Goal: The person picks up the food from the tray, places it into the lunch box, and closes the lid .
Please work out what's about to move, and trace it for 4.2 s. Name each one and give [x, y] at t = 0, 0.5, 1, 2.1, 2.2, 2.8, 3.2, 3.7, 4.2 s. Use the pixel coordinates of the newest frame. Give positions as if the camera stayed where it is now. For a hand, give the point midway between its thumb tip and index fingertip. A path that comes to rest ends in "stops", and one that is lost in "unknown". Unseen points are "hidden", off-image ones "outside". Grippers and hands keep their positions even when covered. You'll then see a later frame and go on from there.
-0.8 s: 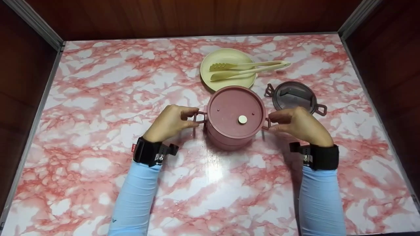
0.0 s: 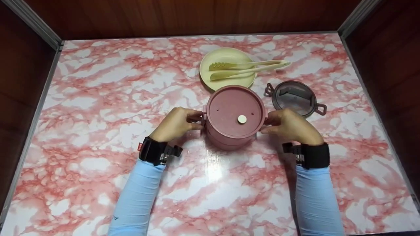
pink round lunch box: [235, 118] [235, 118] [235, 118] [235, 117] [235, 117] [228, 116] stops
left hand: [209, 120] [201, 106] [212, 104] [213, 112] [214, 112] [211, 108] [208, 111] [209, 107] [207, 98]
right hand: [264, 125] [269, 115] [265, 109] [258, 110] [259, 109] [254, 107] [253, 108] [254, 105] [254, 103]

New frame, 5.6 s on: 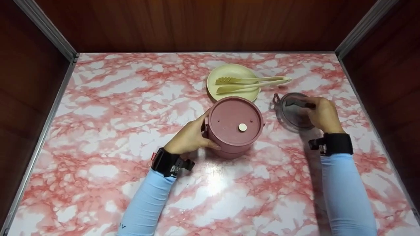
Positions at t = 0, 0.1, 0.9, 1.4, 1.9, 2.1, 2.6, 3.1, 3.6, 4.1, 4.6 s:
dark transparent lid with latches: [298, 111] [299, 106] [241, 116] [234, 120] [234, 120] [234, 120] [234, 120] [237, 120] stops
left hand: [223, 124] [223, 124] [224, 127] [223, 133] [224, 134] [224, 134] [222, 133] [216, 114] [219, 116] stops
right hand: [304, 102] [305, 97] [247, 104] [236, 109] [235, 111] [234, 110] [238, 107] [272, 107] [267, 112] [265, 113] [264, 114]

